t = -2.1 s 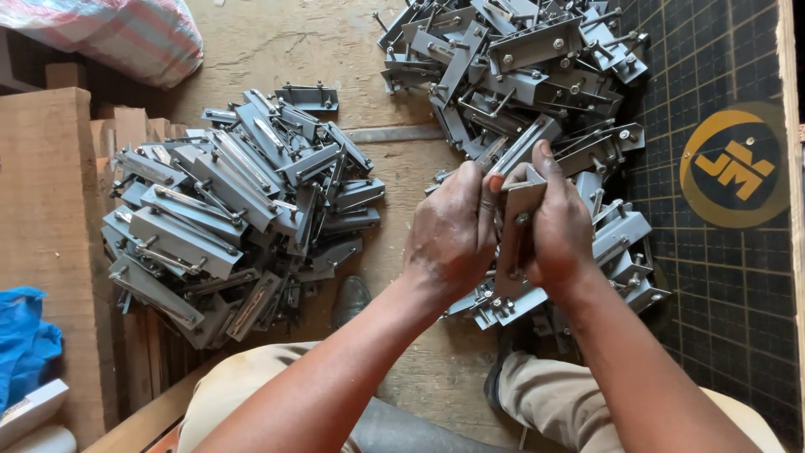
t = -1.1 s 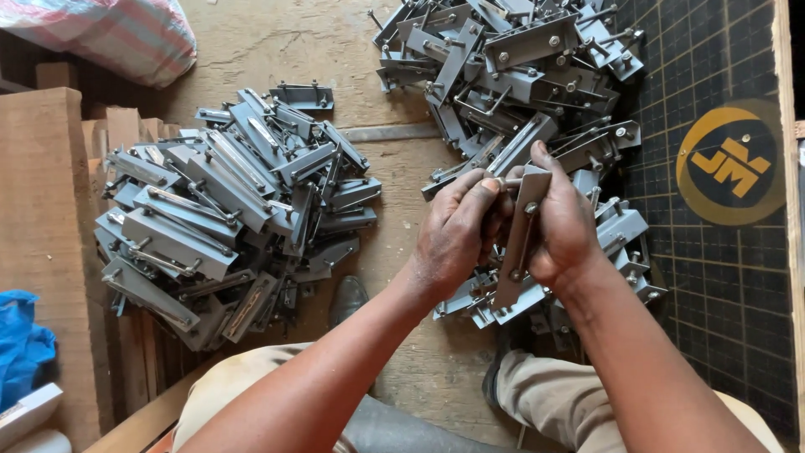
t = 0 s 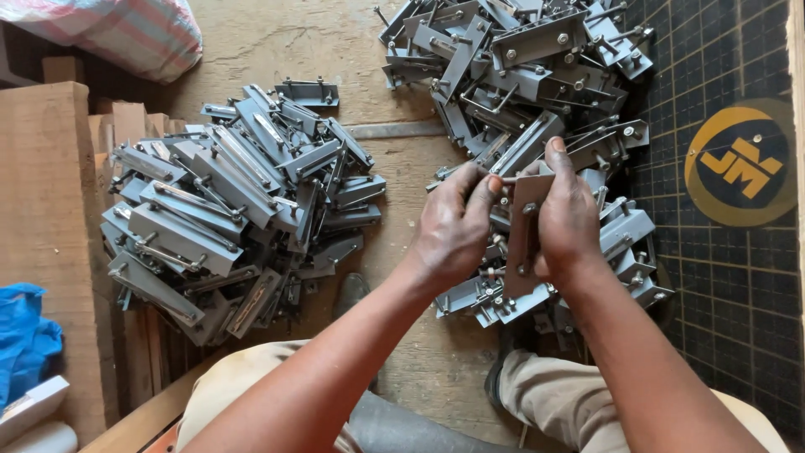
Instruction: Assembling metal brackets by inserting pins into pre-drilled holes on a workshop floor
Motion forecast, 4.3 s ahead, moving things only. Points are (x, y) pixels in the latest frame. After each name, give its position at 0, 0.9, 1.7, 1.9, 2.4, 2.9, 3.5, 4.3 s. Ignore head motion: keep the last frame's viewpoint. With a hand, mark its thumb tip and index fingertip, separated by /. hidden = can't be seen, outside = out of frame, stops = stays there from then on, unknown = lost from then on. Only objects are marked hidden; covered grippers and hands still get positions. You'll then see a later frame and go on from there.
left hand: (491, 176)/(499, 191) (505, 186)/(507, 166) (497, 161)/(501, 187) (504, 174)/(504, 188) (492, 160)/(502, 192) (494, 161)/(505, 195) (519, 190)/(510, 180) (490, 172)/(493, 206)
right hand: (549, 141)/(513, 181) (552, 136)/(517, 174) (557, 139)/(523, 180) (554, 139)/(515, 179) (564, 136)/(525, 178) (556, 137)/(518, 179) (553, 138)/(519, 182) (538, 136)/(494, 187)

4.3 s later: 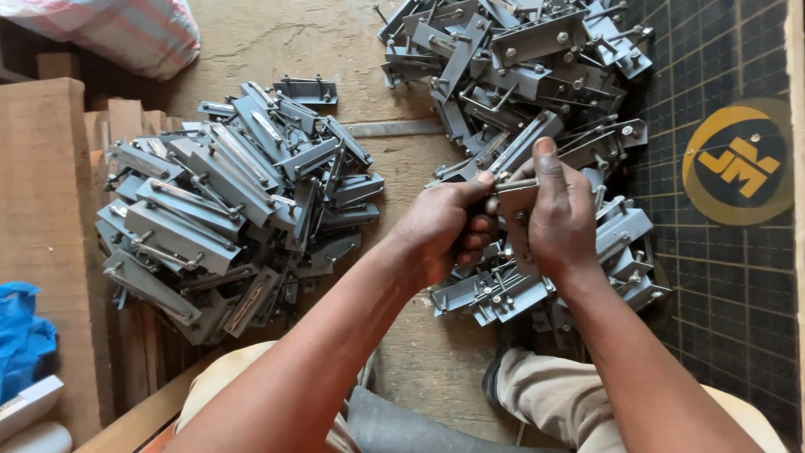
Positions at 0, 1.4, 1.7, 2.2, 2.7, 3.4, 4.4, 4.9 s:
left hand: (490, 171)/(494, 205) (488, 187)/(504, 165) (485, 166)/(499, 200) (498, 168)/(505, 202) (509, 194)/(522, 180) (510, 175)/(504, 169) (504, 194)/(497, 192) (507, 183)/(503, 170)
right hand: (539, 135)/(495, 186) (540, 142)/(514, 177) (543, 136)/(511, 180) (549, 140)/(513, 184) (547, 139)/(521, 175) (548, 133)/(515, 174) (550, 137)/(518, 180) (555, 136)/(517, 181)

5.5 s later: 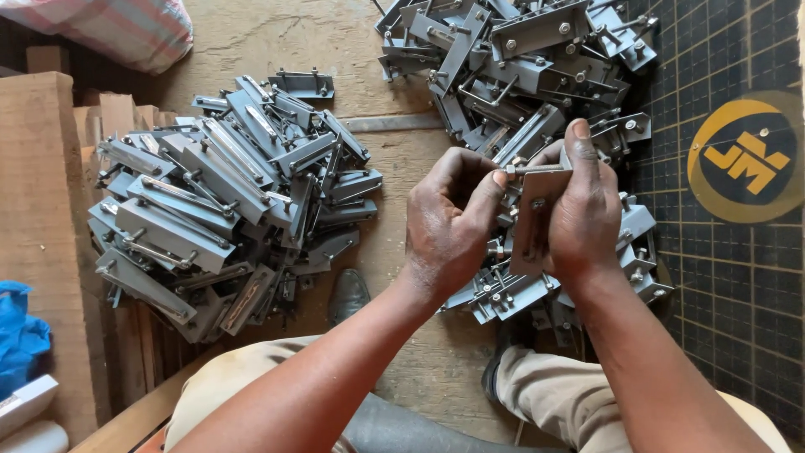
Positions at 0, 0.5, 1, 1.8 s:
gray metal angle bracket with bolts: (533, 221) (526, 227) (526, 230) (515, 222)
left hand: (498, 172)/(500, 169) (484, 156)/(496, 192) (501, 166)/(503, 197) (502, 161)/(501, 191)
right hand: (582, 123)/(529, 170) (560, 131)/(510, 180) (558, 133)/(510, 180) (570, 124)/(501, 151)

